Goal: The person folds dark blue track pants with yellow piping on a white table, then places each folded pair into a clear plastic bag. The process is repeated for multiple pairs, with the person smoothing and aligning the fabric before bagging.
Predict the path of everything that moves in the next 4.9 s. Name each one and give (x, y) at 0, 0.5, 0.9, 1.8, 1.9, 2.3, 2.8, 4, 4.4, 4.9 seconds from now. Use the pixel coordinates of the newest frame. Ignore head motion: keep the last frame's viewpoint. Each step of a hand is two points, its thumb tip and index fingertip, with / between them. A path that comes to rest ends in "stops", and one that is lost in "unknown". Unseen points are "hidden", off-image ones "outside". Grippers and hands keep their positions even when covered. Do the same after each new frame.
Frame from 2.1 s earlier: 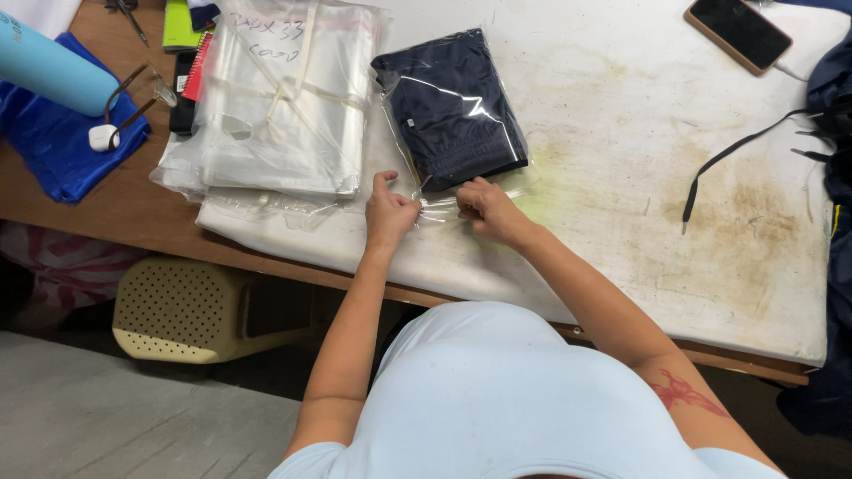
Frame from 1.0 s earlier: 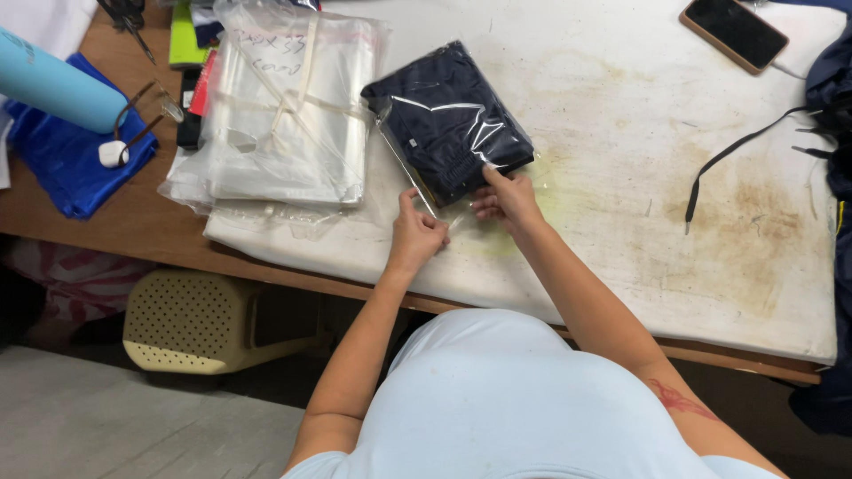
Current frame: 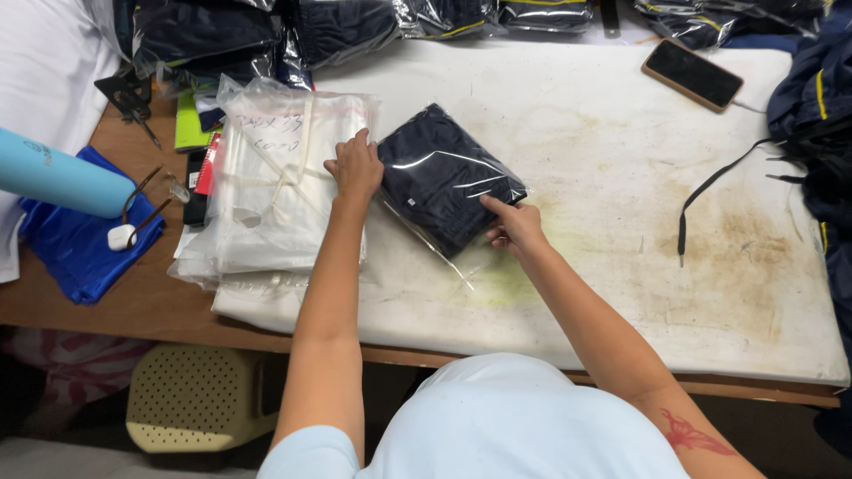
folded dark blue track pants: (446, 180) (457, 187) (605, 303) (693, 303) (693, 303) (693, 303) (675, 298) (550, 274) stops
clear plastic bag: (446, 185) (446, 187) (456, 191) (474, 181) (477, 185) (473, 181) (480, 178) (460, 152) stops
left hand: (373, 147)/(366, 134) (377, 139)/(378, 137) (401, 138)/(398, 139) (453, 287)/(460, 280) (450, 283)/(456, 276) (455, 280)/(459, 268) (452, 284)/(461, 262) (456, 258)/(456, 232) (453, 240)/(455, 207) (470, 244)/(454, 213)
right hand: (482, 199)/(490, 212) (501, 205)/(507, 208) (692, 313)/(710, 320) (579, 239)/(562, 227) (574, 237)/(564, 231) (702, 205)/(699, 190) (709, 242)/(713, 243) (538, 197)/(561, 192) (538, 194)/(563, 190) (564, 213)/(562, 198)

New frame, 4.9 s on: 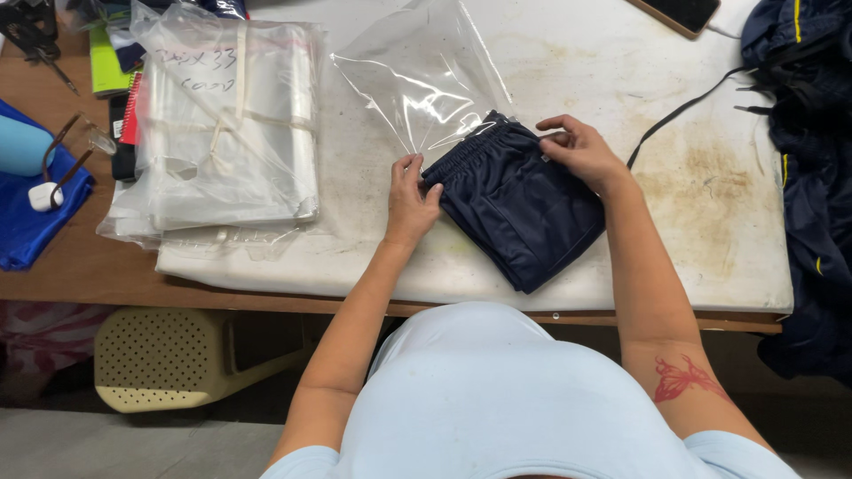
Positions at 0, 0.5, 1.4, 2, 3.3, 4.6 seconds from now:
folded dark blue track pants: (515, 202) (518, 204) (489, 157) (485, 190) (417, 107) (402, 105)
clear plastic bag: (425, 85) (431, 79) (401, 61) (422, 73) (420, 111) (403, 111)
left hand: (441, 186)/(424, 155) (438, 182)/(426, 153) (423, 181)/(396, 152) (428, 178)/(414, 155) (425, 220)/(390, 182) (382, 208)/(354, 178)
right hand: (538, 146)/(536, 131) (549, 163)/(558, 155) (440, 190)/(430, 132) (503, 180)/(517, 141) (411, 180)/(390, 145) (411, 212)/(407, 205)

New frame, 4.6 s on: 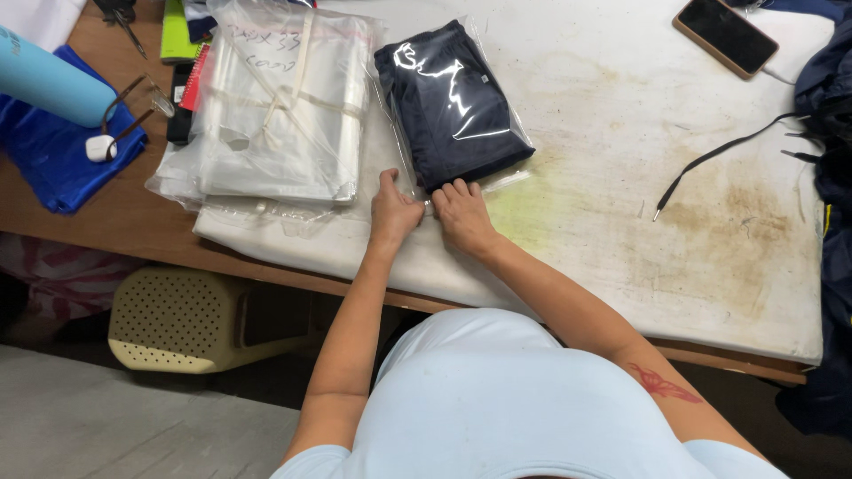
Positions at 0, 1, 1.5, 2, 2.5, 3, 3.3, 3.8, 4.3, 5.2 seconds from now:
folded dark blue track pants: (451, 108) (456, 124) (461, 125) (461, 128) (461, 128) (460, 127) (462, 127) (463, 134) (477, 154) outside
clear plastic bag: (451, 113) (456, 126) (461, 128) (459, 129) (463, 128) (460, 127) (462, 127) (463, 134) (477, 154) outside
left hand: (415, 204)/(392, 170) (412, 215)/(415, 217) (421, 217)/(409, 219) (413, 209)/(411, 216) (419, 194)/(411, 205) (418, 197)/(396, 178) (415, 201)/(397, 167) (482, 174)/(478, 137) (438, 153)/(415, 152) outside
right hand: (442, 212)/(439, 204) (547, 203)/(528, 188) (533, 217)/(535, 214) (527, 194)/(519, 192) (522, 185)/(532, 191) (520, 182)/(534, 191) (522, 181)/(536, 190) (487, 170)/(488, 135) (534, 184)/(535, 153) (669, 276)/(677, 262)

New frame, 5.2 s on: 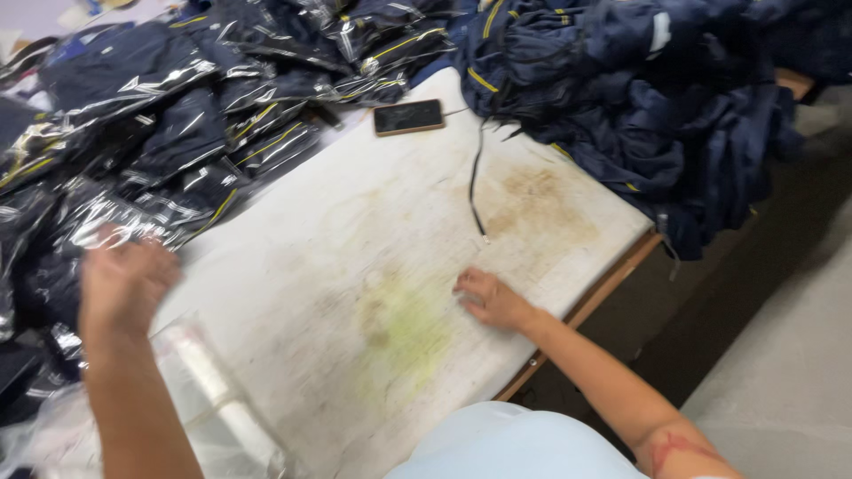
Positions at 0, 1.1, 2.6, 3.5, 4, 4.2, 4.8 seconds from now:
dark blue track pants with yellow piping: hidden (423, 311) (341, 336) (332, 395) (333, 381) (324, 383) (306, 404)
left hand: (155, 245)/(132, 224) (320, 330)/(320, 311) (186, 322)/(171, 297) (277, 322)/(248, 307) (235, 381)/(217, 364) (226, 426)/(145, 358) outside
right hand: (465, 301)/(460, 288) (411, 349)/(406, 336) (398, 194)/(387, 180) (259, 337)/(251, 290) (313, 350)/(283, 319) (269, 332)/(272, 305) (353, 364)/(357, 367)

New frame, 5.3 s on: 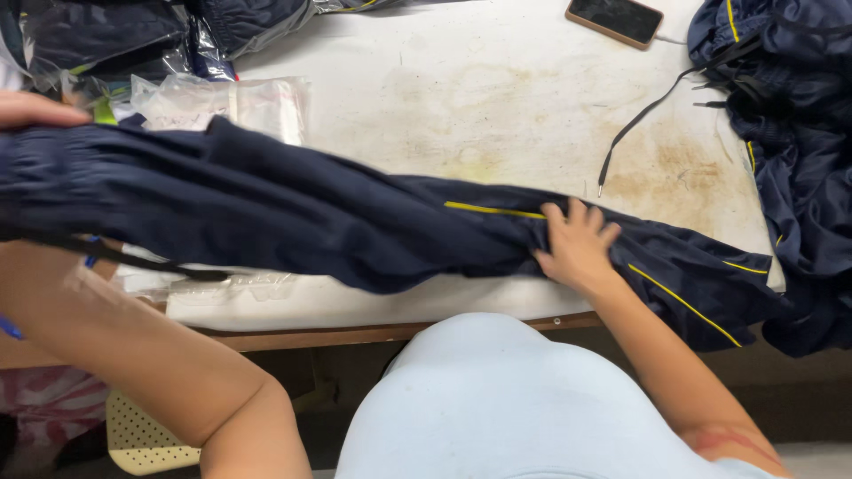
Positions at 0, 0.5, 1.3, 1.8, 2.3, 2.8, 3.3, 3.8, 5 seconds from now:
dark blue track pants with yellow piping: (386, 226) (429, 182) (429, 173) (598, 158) (425, 163) (430, 175) (418, 183) (417, 174) (444, 189)
left hand: (151, 196)/(132, 174) (185, 164)/(181, 152) (224, 160)/(210, 128) (386, 172)/(403, 90) (162, 202)/(177, 139) (185, 235)/(180, 200) (166, 230)/(157, 198) (164, 228)/(153, 194) (349, 150)/(372, 128)
right hand: (550, 260)/(551, 215) (591, 136)/(605, 125) (478, 169)/(486, 123) (725, 112)/(750, 72) (498, 50)/(506, 9) (668, 214)/(690, 196) (699, 168)/(709, 129) (691, 189)/(703, 177) (730, 192)/(720, 185)

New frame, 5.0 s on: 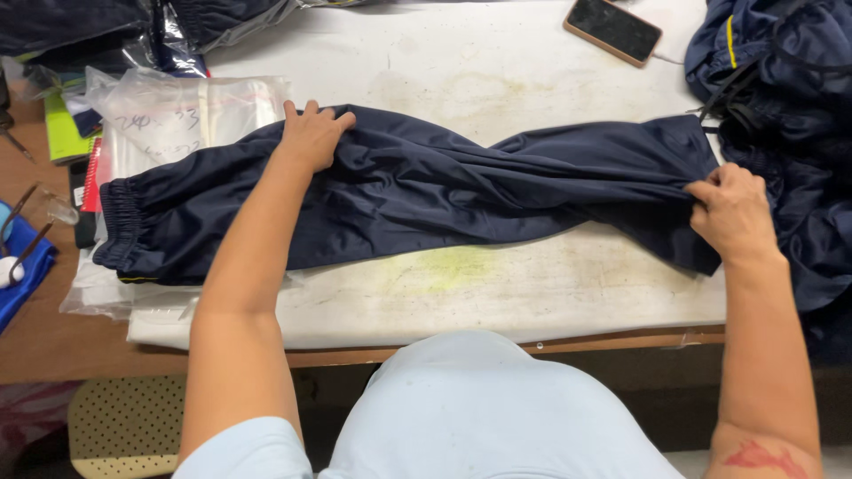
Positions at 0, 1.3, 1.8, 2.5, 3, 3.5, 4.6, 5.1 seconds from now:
dark blue track pants with yellow piping: (419, 189) (443, 220) (443, 205) (436, 186) (422, 198) (423, 176) (416, 186) (414, 188)
left hand: (321, 146)/(345, 124) (251, 166)/(248, 156) (211, 163)/(213, 153) (145, 193)/(89, 194) (81, 153)/(53, 156) (111, 191)/(83, 183) (65, 180)/(62, 165) (92, 215)/(51, 195)
right hand: (701, 200)/(692, 192) (722, 246)/(717, 235) (723, 197)/(731, 188) (693, 208)/(731, 214) (717, 185)/(731, 194) (700, 209)/(729, 212) (734, 188)/(760, 180) (708, 213)/(728, 222)

